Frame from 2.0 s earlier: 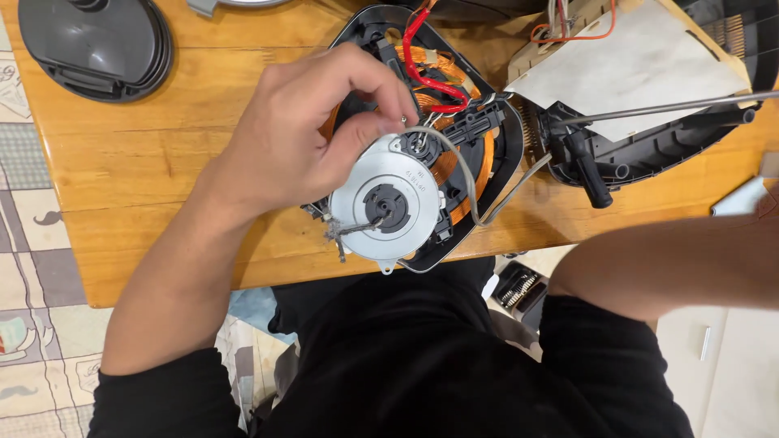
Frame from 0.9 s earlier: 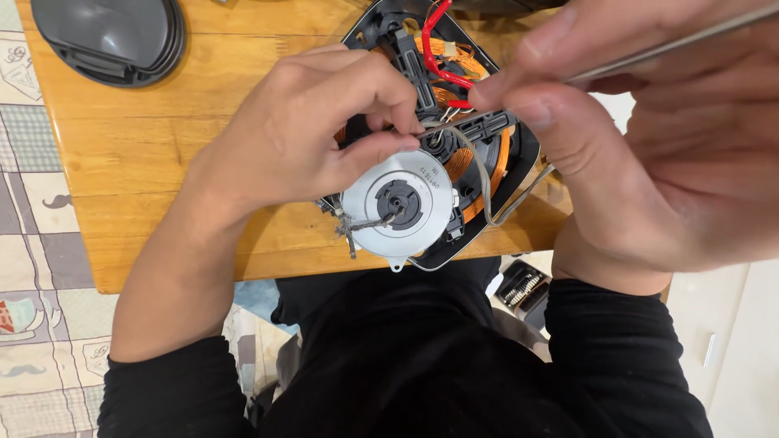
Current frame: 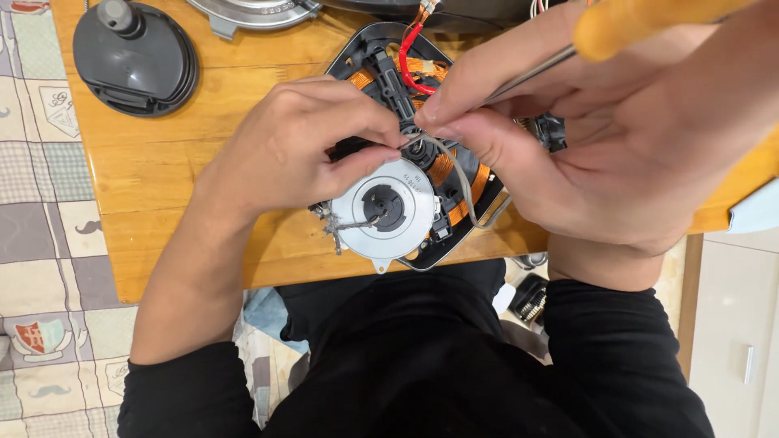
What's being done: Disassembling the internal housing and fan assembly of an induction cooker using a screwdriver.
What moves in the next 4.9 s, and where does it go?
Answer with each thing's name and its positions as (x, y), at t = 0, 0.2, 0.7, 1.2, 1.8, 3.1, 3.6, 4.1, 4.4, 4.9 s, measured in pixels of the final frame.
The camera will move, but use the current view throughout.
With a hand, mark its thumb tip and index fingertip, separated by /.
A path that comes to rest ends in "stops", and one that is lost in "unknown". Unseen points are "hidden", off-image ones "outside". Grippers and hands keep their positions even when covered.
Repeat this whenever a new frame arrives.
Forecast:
long screwdriver with yellow and red handle: (584, 46) (584, 46) (578, 74) (555, 57) (535, 47) hidden hidden outside (750, 122) (713, 55)
circuit board tray with white cover sheet: (608, 84) (608, 84) (608, 84) (608, 84) (608, 84) (608, 84) (608, 84) (608, 84) (608, 84) (622, 71)
left hand: (401, 149)/(393, 143) (395, 141)/(394, 146) (394, 138)/(395, 144) (395, 147)/(398, 143) (402, 147)/(406, 141) (394, 141)/(406, 120) (394, 143)/(407, 146) (393, 139)/(394, 150) (389, 135)/(386, 148) (392, 132)/(390, 146)
right hand: (468, 180)/(445, 177) (447, 144)/(424, 141) (440, 129)/(422, 126) (394, 118)/(431, 103) (449, 95)/(501, 82) unknown

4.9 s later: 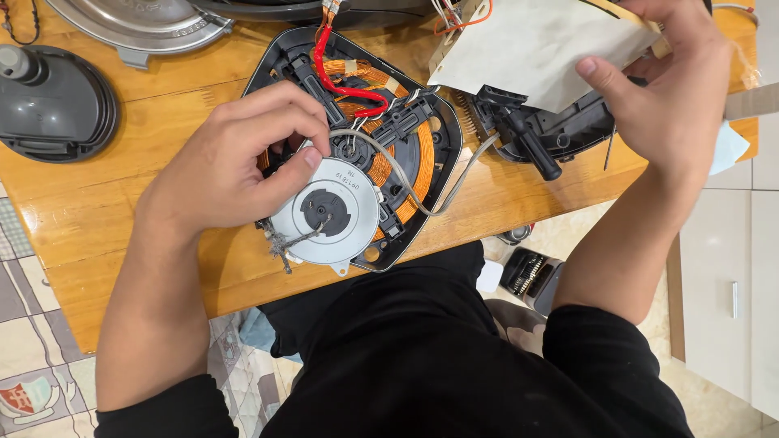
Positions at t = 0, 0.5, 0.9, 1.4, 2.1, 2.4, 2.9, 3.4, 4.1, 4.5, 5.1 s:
black-handled screwdriver: (532, 145) (532, 145) (524, 137) (621, 148) (344, 132) (333, 129) (352, 137) (367, 149) (329, 104) (349, 127) (357, 88)
small metal screw: hidden hidden hidden hidden (328, 154) (318, 147) (320, 150) (319, 150) (291, 146) (306, 146) (315, 142)
left hand: (319, 145)/(322, 159) (321, 142)/(324, 152) (320, 143)/(325, 156) (309, 150)/(321, 155) (311, 149)/(328, 149) (310, 146)/(323, 145) (314, 144)/(329, 145) (318, 157)/(329, 144) (331, 164)/(321, 142) stops
right hand: (577, 53)/(617, 10) (574, 94)/(624, 90) (527, 153)/(582, 134) (630, 141)/(674, 126) (371, 151)/(366, 82) (350, 152)/(357, 88) (362, 165)/(357, 105) (337, 180)/(336, 137) (348, 126)/(311, 41) (366, 156)/(325, 105) (371, 32)/(330, 79)

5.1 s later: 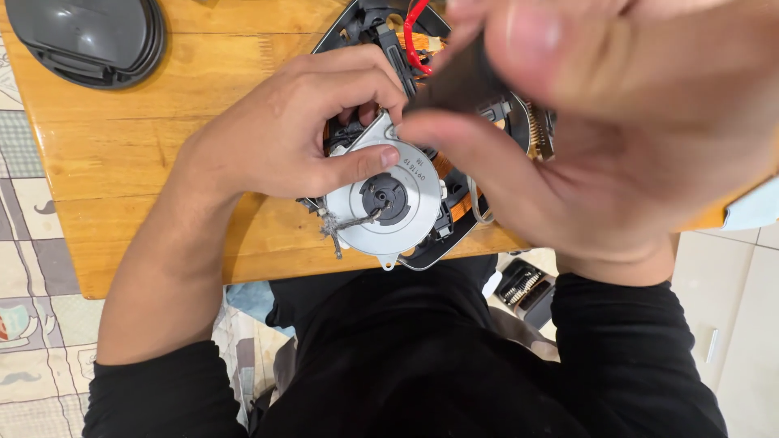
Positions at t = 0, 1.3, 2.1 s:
black-handled screwdriver: (460, 83) (451, 83) (437, 119)
left hand: (404, 157)/(396, 128) (402, 160)/(390, 125) (406, 167)/(374, 128)
right hand: (490, 23)/(431, 66) (390, 117)/(447, 101) (450, 139)/(403, 113)

